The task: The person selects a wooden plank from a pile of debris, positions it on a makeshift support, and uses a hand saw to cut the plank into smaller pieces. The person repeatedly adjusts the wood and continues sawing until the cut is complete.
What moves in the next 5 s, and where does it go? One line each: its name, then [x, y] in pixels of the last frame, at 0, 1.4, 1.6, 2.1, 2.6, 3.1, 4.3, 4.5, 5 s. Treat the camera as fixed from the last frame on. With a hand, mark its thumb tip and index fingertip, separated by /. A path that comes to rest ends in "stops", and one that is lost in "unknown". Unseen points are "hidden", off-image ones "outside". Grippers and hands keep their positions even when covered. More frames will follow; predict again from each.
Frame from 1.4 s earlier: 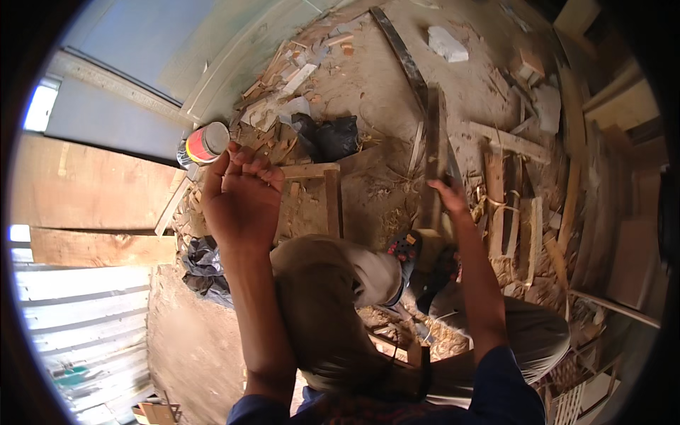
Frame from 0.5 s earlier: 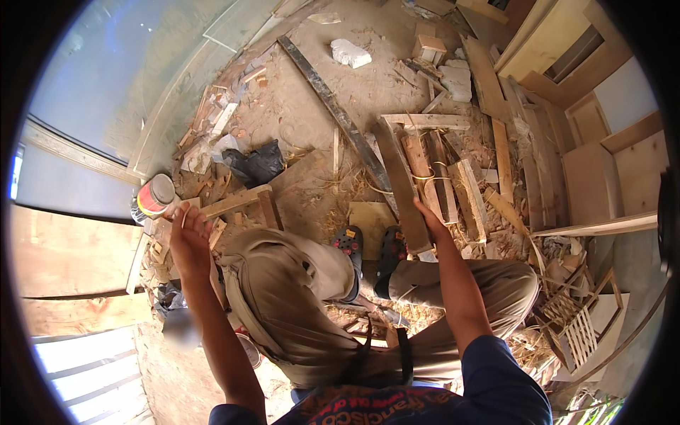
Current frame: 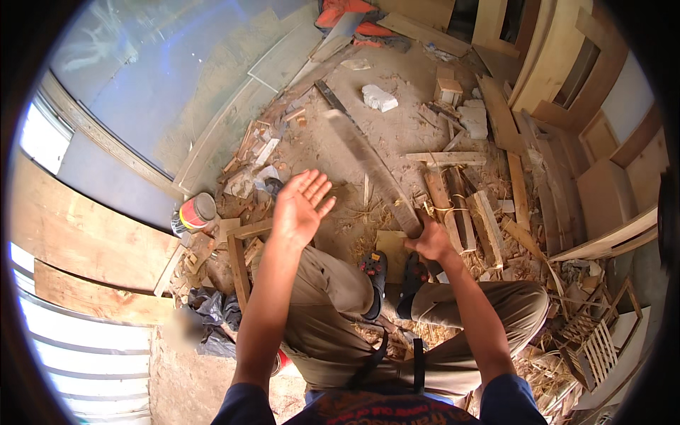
weathered wooden plank with a nail: [374, 170] [319, 158] [332, 163] [304, 174] [302, 172] [297, 181] [309, 166] [309, 170] [298, 163]
long thin dark wooden strip: [358, 133] [358, 133] [456, 264] [423, 195] [399, 191] [398, 191] [436, 139] [437, 159] [416, 127]
left hand: [305, 170]/[317, 171] [283, 114]/[289, 114] [297, 123]/[305, 123] [267, 147]/[281, 144] [275, 150]/[283, 148] [265, 152]/[276, 155] [286, 146]/[294, 145] [284, 150]/[293, 149] [275, 147]/[283, 144]
right hand: [406, 242]/[419, 210] [441, 306]/[461, 297] [446, 303]/[457, 293] [442, 304]/[455, 292] [411, 249]/[431, 238] [397, 229]/[413, 216] [439, 243]/[457, 225] [454, 279]/[478, 269] [435, 252]/[441, 253]

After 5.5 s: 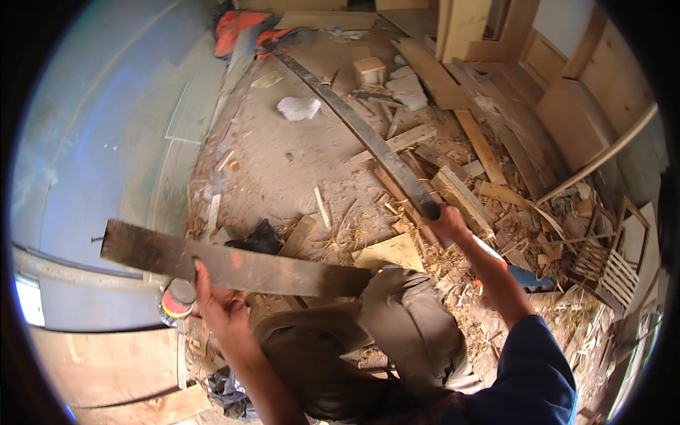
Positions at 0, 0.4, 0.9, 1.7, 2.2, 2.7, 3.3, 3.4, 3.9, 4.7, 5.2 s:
weathered wooden plank with a nail: [234, 269] [247, 257] [266, 256] [255, 263] [249, 271] [255, 269] [252, 272] [249, 274] [260, 260] [299, 152] [390, 135]
long thin dark wooden strip: [367, 136] [425, 126] stops
pale rough wood block: [463, 202] [463, 202] [465, 193] [387, 195] [355, 206] stops
reddish-brown wood block: [402, 200] [402, 200] [402, 200] [402, 200] [402, 200] [411, 191] [426, 166] [427, 169] [433, 176] stops
left hand: [195, 264]/[207, 251] [200, 247]/[212, 235] [223, 242]/[233, 229] [209, 248]/[222, 229] [202, 256]/[213, 240] [205, 251]/[218, 238] [200, 255]/[216, 240] [199, 258]/[215, 244] [213, 250]/[227, 235] [311, 166]/[284, 143] [405, 104]/[376, 90]
right hand: [423, 222]/[440, 211] [471, 211]/[482, 196] [466, 216]/[486, 201] [384, 207]/[405, 202] [414, 218]/[428, 196] [422, 222]/[438, 205] [433, 202]/[455, 184] [439, 199]/[463, 185] [437, 251]/[443, 235] [406, 248]/[394, 211] [456, 226]/[454, 215]

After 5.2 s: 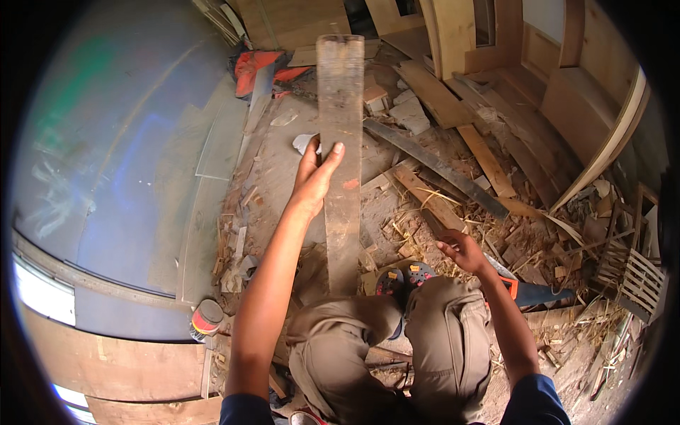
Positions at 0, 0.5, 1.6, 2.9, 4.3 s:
weathered wooden plank with a nail: [342, 170] [368, 152] [349, 206] [414, 231] [307, 233]
short light-brown wooden plank: [306, 267] [306, 267] [306, 267] [306, 267] [244, 263]
left hand: [343, 142]/[331, 131] [377, 153]/[354, 122] [344, 214]/[308, 163] [269, 254]/[270, 262] [222, 267]/[236, 253]
right hand: [438, 245]/[439, 234] [379, 231]/[392, 179] [362, 304]/[381, 214] [408, 258]/[413, 251] [301, 263]/[319, 252]

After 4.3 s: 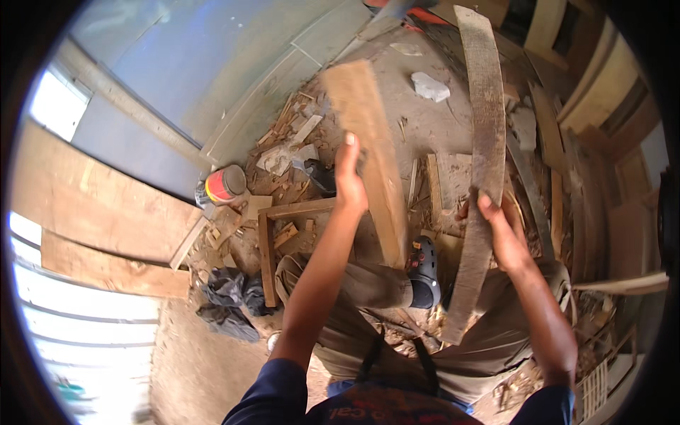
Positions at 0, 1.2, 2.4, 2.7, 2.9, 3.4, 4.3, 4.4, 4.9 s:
weathered wooden plank with a nail: [487, 175] [468, 243] [462, 234] [471, 210] [502, 191] [533, 185] [460, 204] [454, 203] [448, 210]
short light-brown wooden plank: [372, 154] [437, 245] [429, 258] [431, 258] [455, 245] [474, 250] [407, 277] [411, 277] [413, 278]
left hand: [342, 142]/[354, 137] [453, 192]/[447, 197] [441, 209]/[441, 213] [439, 235]/[433, 224] [471, 267]/[436, 233] [481, 300]/[441, 256] [370, 238]/[411, 231] [378, 237]/[411, 230] [385, 242]/[412, 240]
right hand: [478, 199]/[470, 196] [477, 197]/[447, 199] [468, 221]/[460, 220] [462, 246]/[455, 220] [481, 256]/[458, 233] [494, 282]/[470, 243] [454, 227]/[477, 214] [456, 222]/[472, 209] [455, 223]/[465, 213]

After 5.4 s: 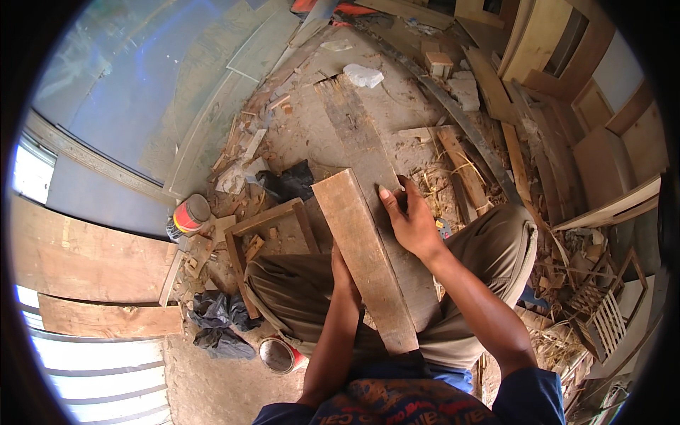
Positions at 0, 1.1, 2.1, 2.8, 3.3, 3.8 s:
weathered wooden plank with a nail: [376, 183] [341, 186] [325, 219] [329, 224] stops
short light-brown wooden plank: [365, 258] [334, 223] [323, 254] [329, 248] stops
left hand: [336, 232]/[360, 224] [283, 188]/[307, 169] [252, 233]/[265, 209] [251, 230]/[260, 212] stops
right hand: [384, 193]/[400, 178] [404, 199]/[391, 209] [371, 306]/[415, 235] [377, 296]/[405, 241] [377, 297]/[411, 239] [378, 293]/[413, 235]

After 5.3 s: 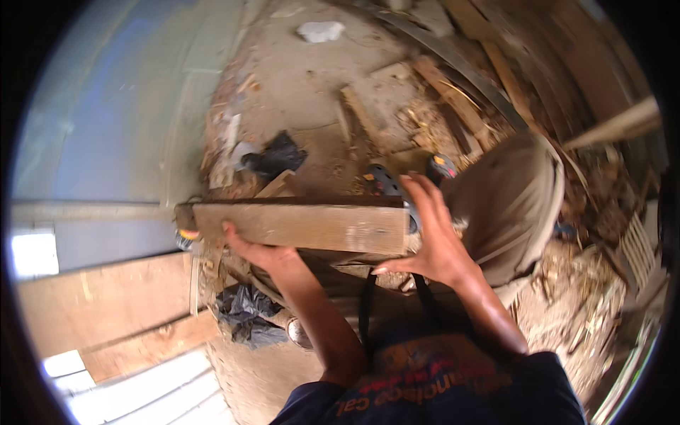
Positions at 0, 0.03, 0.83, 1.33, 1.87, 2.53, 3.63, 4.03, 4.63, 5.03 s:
weathered wooden plank with a nail: [287, 201] [288, 199] [219, 164] [217, 162] [218, 168] [218, 162] [318, 191] [311, 190] [319, 192] [322, 187]
short light-brown wooden plank: [303, 227] [306, 225] [310, 177] [312, 178] [306, 181] [306, 186] [320, 216] [318, 220] [325, 224] [328, 218]
left hand: [226, 221]/[234, 205] [227, 219]/[235, 204] [285, 181]/[252, 188] [284, 183]/[245, 189] [275, 182]/[247, 188] [276, 194]/[243, 197] [240, 217]/[253, 198] [240, 215]/[254, 197] [248, 212]/[262, 193] [249, 209]/[264, 191]
right hand: [382, 265]/[405, 179] [385, 266]/[415, 172] [398, 227]/[409, 178] [400, 227]/[413, 180] [399, 232]/[408, 180] [393, 233]/[404, 183] [367, 271]/[399, 159] [363, 263]/[382, 179] [367, 267]/[388, 189] [370, 262]/[393, 184]

